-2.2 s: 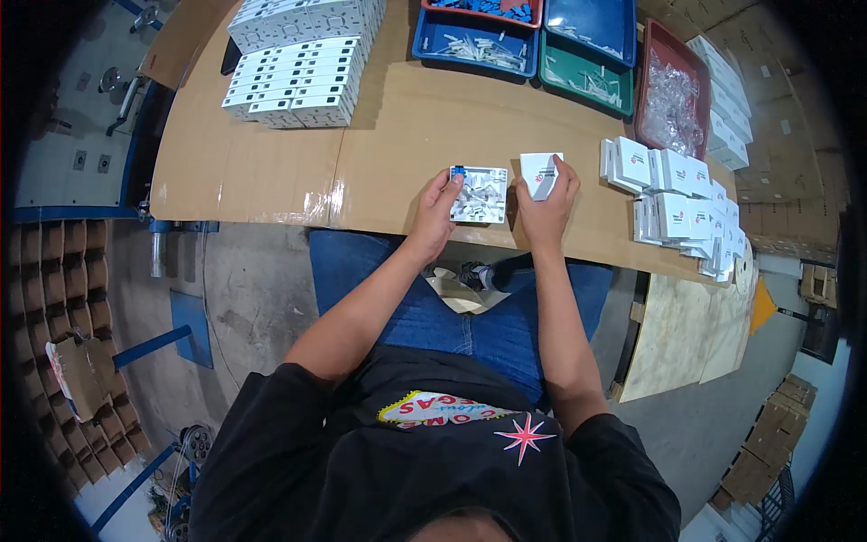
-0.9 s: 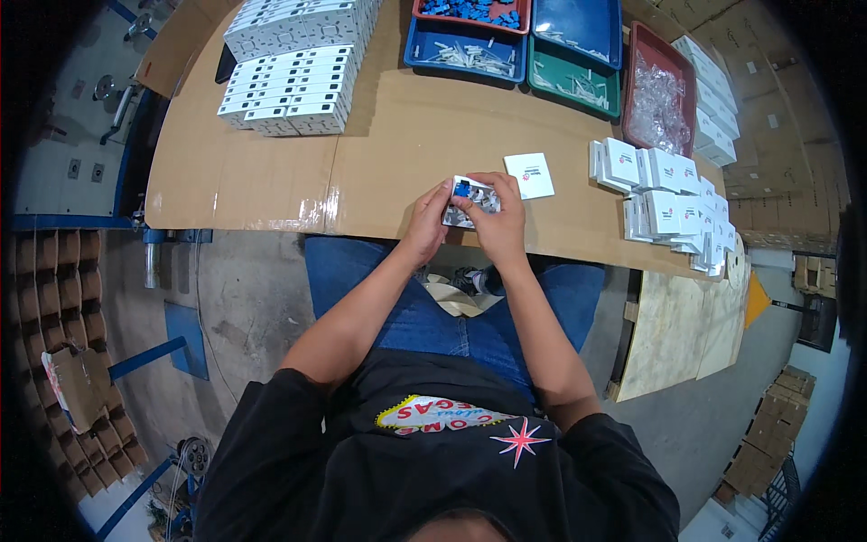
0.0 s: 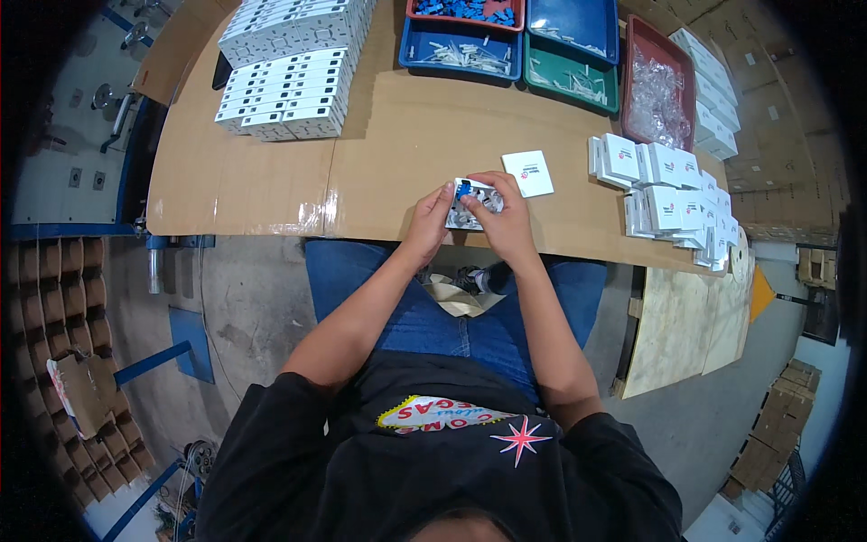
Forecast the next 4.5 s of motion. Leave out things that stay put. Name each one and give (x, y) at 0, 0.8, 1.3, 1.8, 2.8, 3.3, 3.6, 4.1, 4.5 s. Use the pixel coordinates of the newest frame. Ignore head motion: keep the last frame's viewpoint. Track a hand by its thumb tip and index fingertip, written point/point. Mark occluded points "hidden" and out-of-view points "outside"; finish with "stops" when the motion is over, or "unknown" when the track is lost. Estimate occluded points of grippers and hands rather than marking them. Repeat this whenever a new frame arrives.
white plastic housing base with blue part: (473, 205) (455, 189) stops
white square cover with logo: (528, 173) (532, 170) (548, 186) (484, 187) (472, 186) stops
left hand: (444, 184)/(468, 187) (420, 172)/(451, 169) (421, 171)/(445, 159) (427, 171)/(448, 158) stops
right hand: (464, 201)/(471, 180) (517, 179)/(543, 153) (582, 197)/(546, 143) (462, 203)/(495, 159) (452, 203)/(486, 161) stops

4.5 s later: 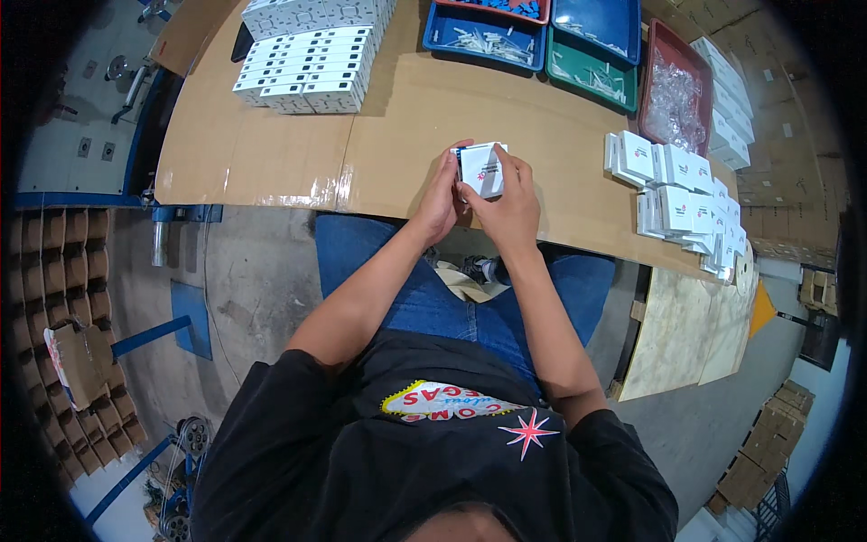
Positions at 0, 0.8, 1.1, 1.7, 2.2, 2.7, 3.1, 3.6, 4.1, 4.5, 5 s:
white plastic housing base with blue part: (473, 173) (476, 171) (481, 171) (467, 172) (469, 159) (451, 167) (450, 178) (451, 180) (460, 164) (470, 160) (469, 154)
white square cover with logo: (484, 171) (479, 169) (478, 170) (467, 171) (470, 170) (451, 180) (451, 189) (453, 190) (463, 174) (478, 173) (474, 162)
left hand: (450, 152)/(470, 144) (452, 153)/(471, 142) (464, 160)/(468, 143) (449, 156)/(464, 155) (472, 191)/(472, 177) (464, 195)/(470, 178) (470, 197)/(476, 174) (471, 199)/(479, 174) (469, 193)/(472, 176) (471, 188)/(473, 178) (470, 182)/(469, 170)
right hand: (461, 189)/(498, 149) (461, 188)/(494, 149) (481, 182)/(501, 152) (487, 192)/(482, 189) (490, 191)/(488, 176) (486, 195)/(488, 168) (490, 195)/(489, 163) (491, 197)/(487, 169) (491, 192)/(489, 172) (488, 190)/(482, 185) (479, 180)/(502, 156)

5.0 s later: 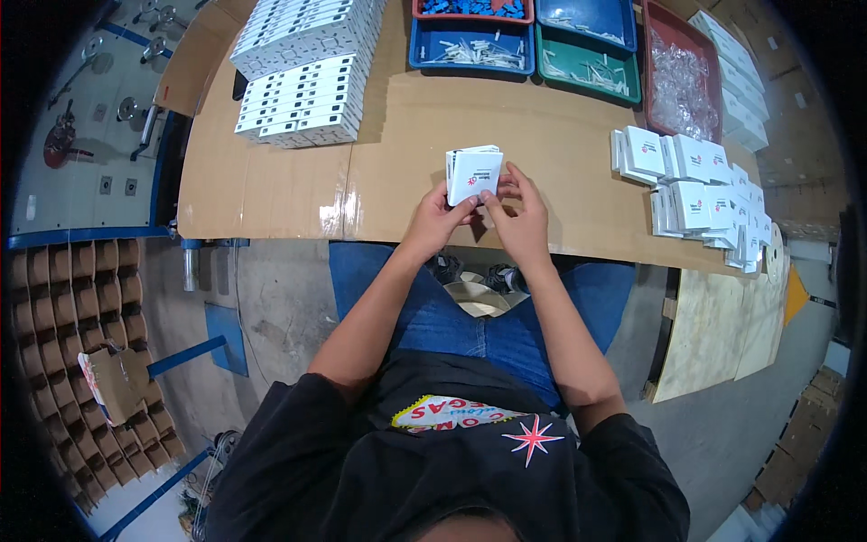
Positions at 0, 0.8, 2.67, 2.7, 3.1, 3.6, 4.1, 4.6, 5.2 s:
white plastic housing base with blue part: (470, 169) (472, 170) (470, 177) (469, 177) (472, 176) (481, 176) (481, 178) (478, 177) (490, 177)
white square cover with logo: (475, 178) (483, 184) (479, 188) (478, 188) (477, 182) (484, 186) (482, 186) (480, 183) (491, 189)
left hand: (473, 198)/(472, 185) (490, 217)/(480, 182) (487, 215)/(481, 184) (487, 215)/(481, 185) (482, 204)/(478, 182) (481, 207)/(479, 184) (473, 200)/(478, 187) (473, 200)/(479, 187) (477, 207)/(480, 187)
right hand: (481, 196)/(503, 168) (464, 207)/(502, 165) (464, 213)/(500, 164) (464, 213)/(499, 163) (494, 197)/(501, 177) (499, 198)/(499, 186) (496, 203)/(496, 189) (494, 202)/(496, 190) (502, 201)/(504, 185)

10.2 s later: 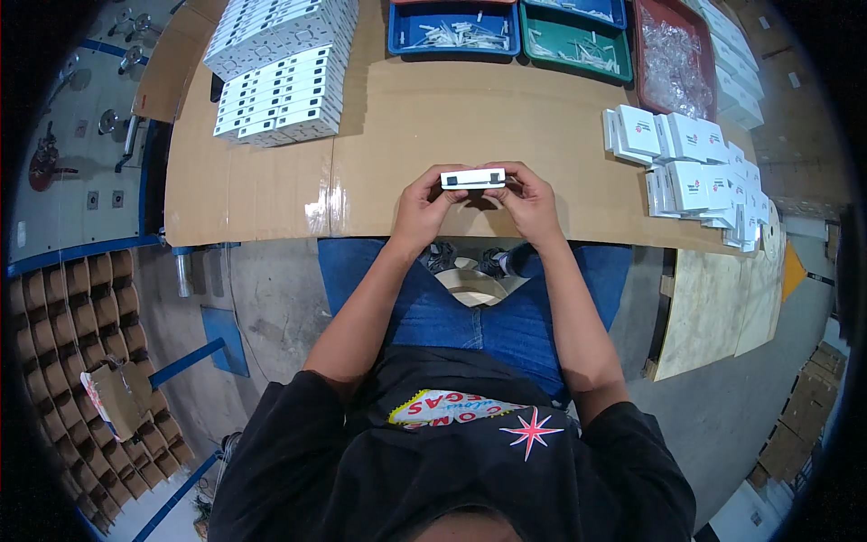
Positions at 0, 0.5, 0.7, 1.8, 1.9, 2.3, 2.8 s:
right hand: (486, 188)/(485, 170) (489, 183)/(488, 163) (487, 185)/(484, 164) (487, 184)/(486, 168) (487, 184)/(487, 169) (486, 184)/(491, 159) (518, 171)/(517, 159)

